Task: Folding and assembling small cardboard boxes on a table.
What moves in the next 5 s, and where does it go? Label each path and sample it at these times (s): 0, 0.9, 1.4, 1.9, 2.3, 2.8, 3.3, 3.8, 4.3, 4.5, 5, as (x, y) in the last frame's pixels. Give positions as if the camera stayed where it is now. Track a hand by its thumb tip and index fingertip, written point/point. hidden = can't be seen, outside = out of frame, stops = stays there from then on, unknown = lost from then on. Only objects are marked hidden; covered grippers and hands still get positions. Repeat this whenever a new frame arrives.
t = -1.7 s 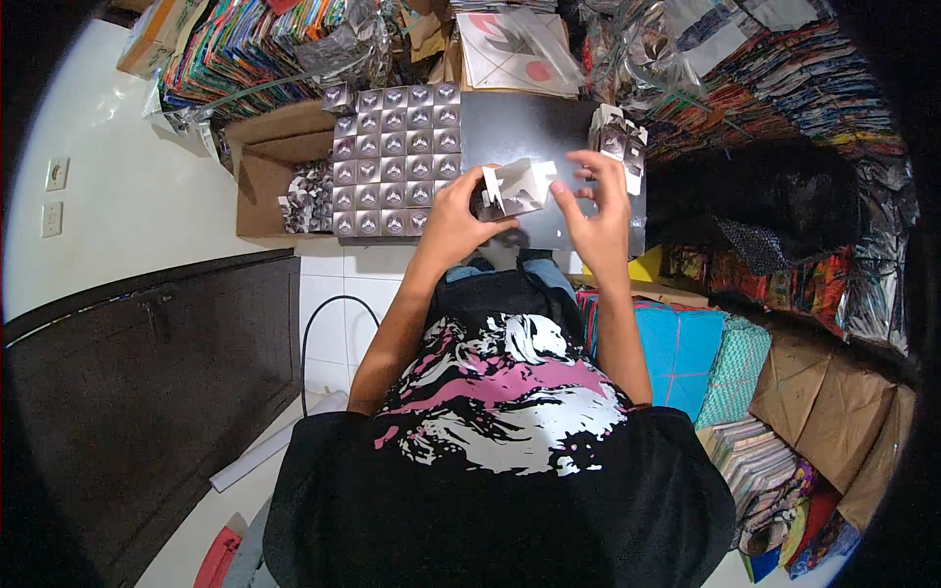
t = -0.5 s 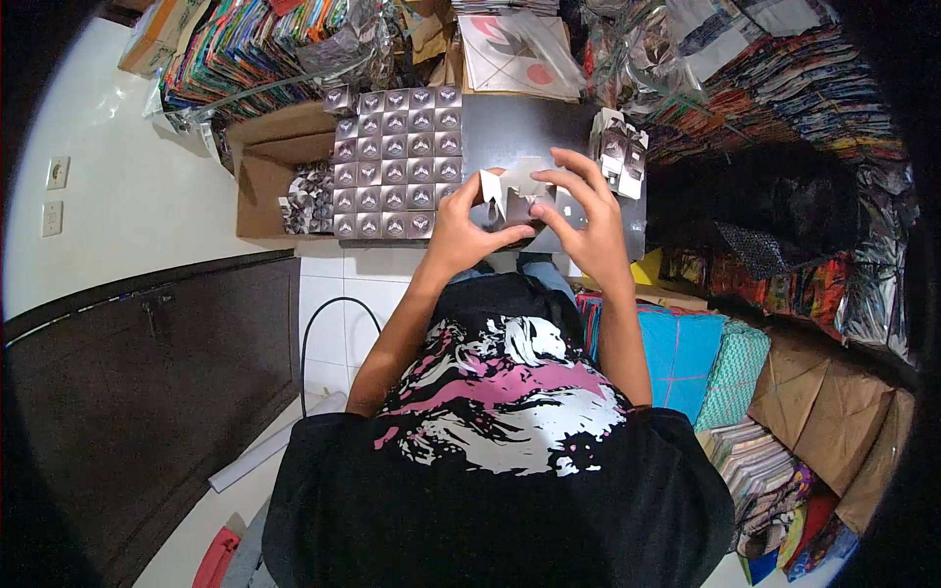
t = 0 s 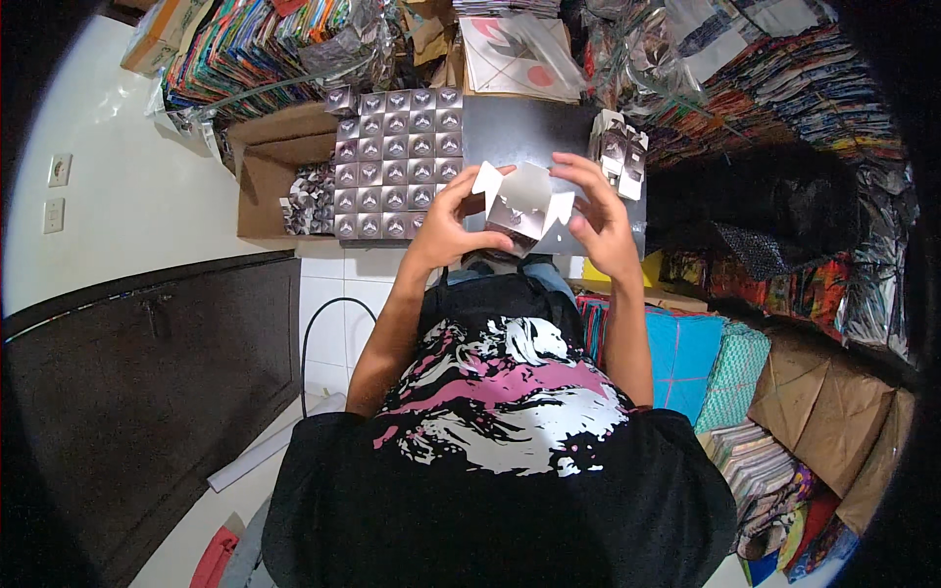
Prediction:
small silver-brown printed cardboard box: (520, 207) (521, 214) (522, 208) (524, 205) (516, 218) (510, 226) (512, 229) (519, 229) (519, 232) (523, 230) (528, 232)
left hand: (512, 245)/(505, 169) (507, 262)/(505, 174) (507, 248)/(497, 162) (519, 254)/(512, 209) (514, 259)/(504, 220) (506, 266)/(502, 227) (507, 271)/(496, 236) (508, 266)/(502, 232) (511, 271)/(505, 236) (515, 268)/(512, 230) (517, 264)/(534, 211)
right hand: (561, 213)/(555, 171) (539, 226)/(538, 187) (543, 213)/(543, 211) (534, 209)/(542, 206) (529, 216)/(532, 208) (520, 221)/(528, 214) (519, 230)/(526, 222) (526, 233)/(529, 228) (526, 237)/(527, 231) (531, 230)/(531, 227) (535, 231)/(529, 223)

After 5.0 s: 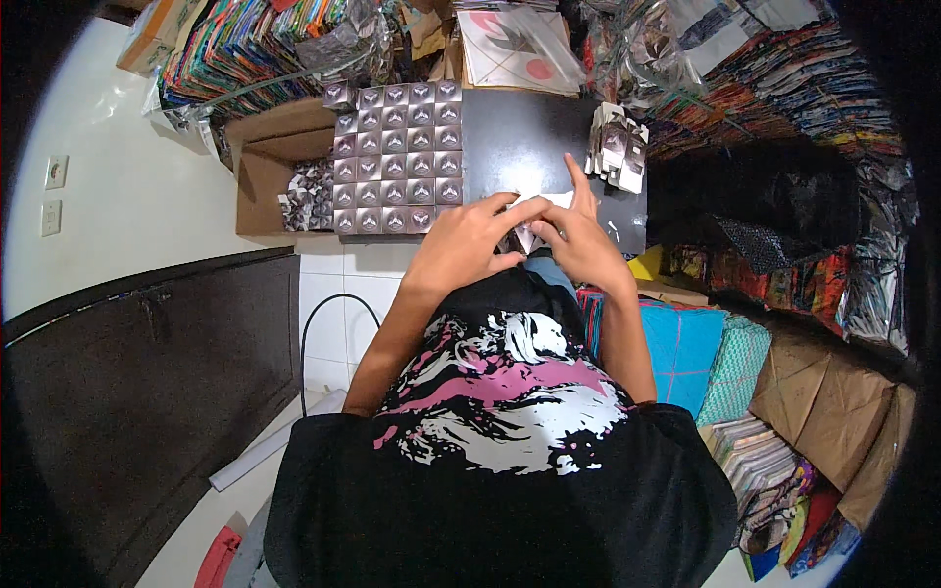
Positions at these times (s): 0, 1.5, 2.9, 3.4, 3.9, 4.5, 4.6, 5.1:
small silver-brown printed cardboard box: (529, 225) (529, 220) (529, 229) (513, 246) (500, 244) (496, 245) (496, 244) (499, 212)
left hand: (519, 258)/(535, 204) (516, 250)/(518, 213) (523, 254)/(525, 205) (507, 262)/(513, 221) (503, 261)/(506, 223) (503, 258)/(503, 226) (502, 260)/(502, 227) (481, 206)/(491, 172)
right hand: (537, 224)/(531, 216) (544, 223)/(540, 215) (548, 197)/(545, 188) (534, 232)/(530, 223) (528, 234)/(522, 225) (523, 235)/(520, 228) (523, 236)/(521, 229) (582, 178)/(579, 162)

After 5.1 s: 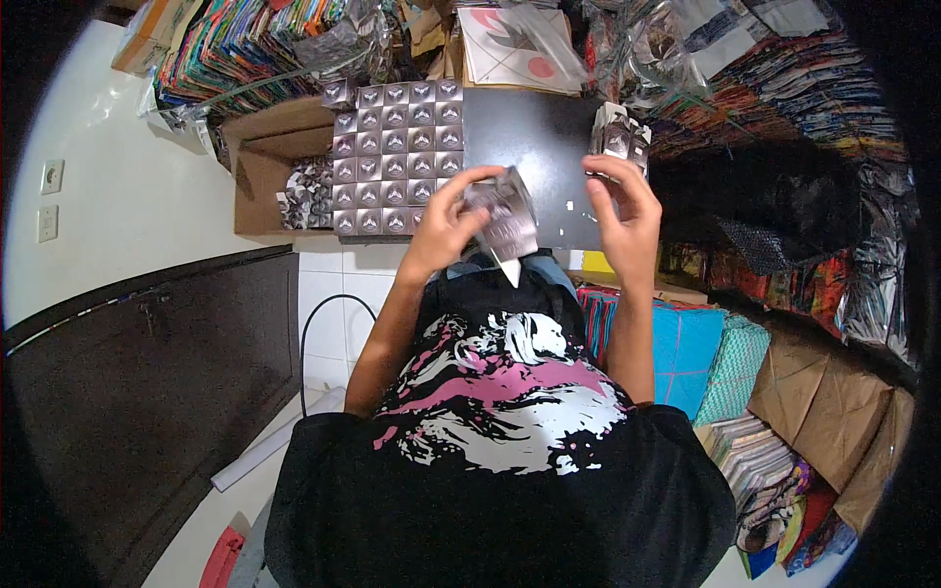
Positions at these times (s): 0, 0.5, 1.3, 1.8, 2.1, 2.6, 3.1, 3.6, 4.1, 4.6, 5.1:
small silver-brown printed cardboard box: (503, 216) (497, 206) (517, 205) (518, 208) (522, 208) (523, 209) (523, 208) (506, 210) (506, 207) (514, 209) (516, 213)
left hand: (484, 210)/(495, 175) (465, 197)/(505, 183) (484, 186)/(494, 199) (487, 191)/(500, 195) unknown
right hand: (587, 184)/(585, 168) (534, 223)/(523, 206) (525, 227)/(510, 204) (538, 229)/(528, 219) (550, 228)/(538, 217) (527, 231)/(512, 204) (522, 239)/(510, 228) (523, 253)/(508, 237) (531, 248)/(508, 224) (517, 249)/(499, 231) (521, 245)/(506, 225)

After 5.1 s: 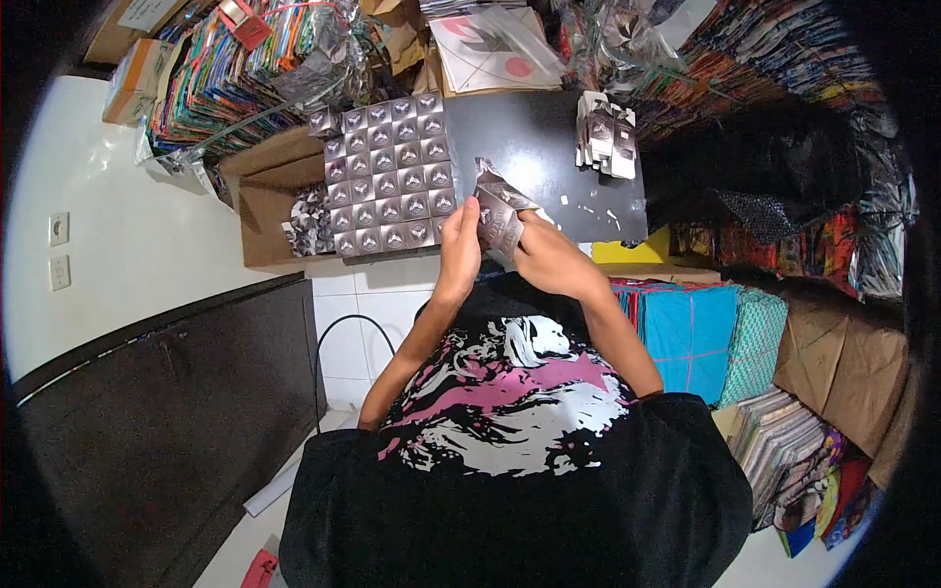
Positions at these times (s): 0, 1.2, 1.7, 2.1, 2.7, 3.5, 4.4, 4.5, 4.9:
left hand: (466, 196)/(495, 207) (451, 193)/(491, 192) (519, 228)/(475, 168) (523, 245)/(487, 173) (529, 252)/(498, 182) stops
right hand: (511, 246)/(494, 228) (558, 183)/(538, 179) (528, 187)/(531, 153) (522, 209)/(521, 189) (536, 228)/(530, 207) (531, 236)/(523, 211) (530, 234)/(525, 196) (530, 224)/(523, 182) (521, 216)/(508, 187)

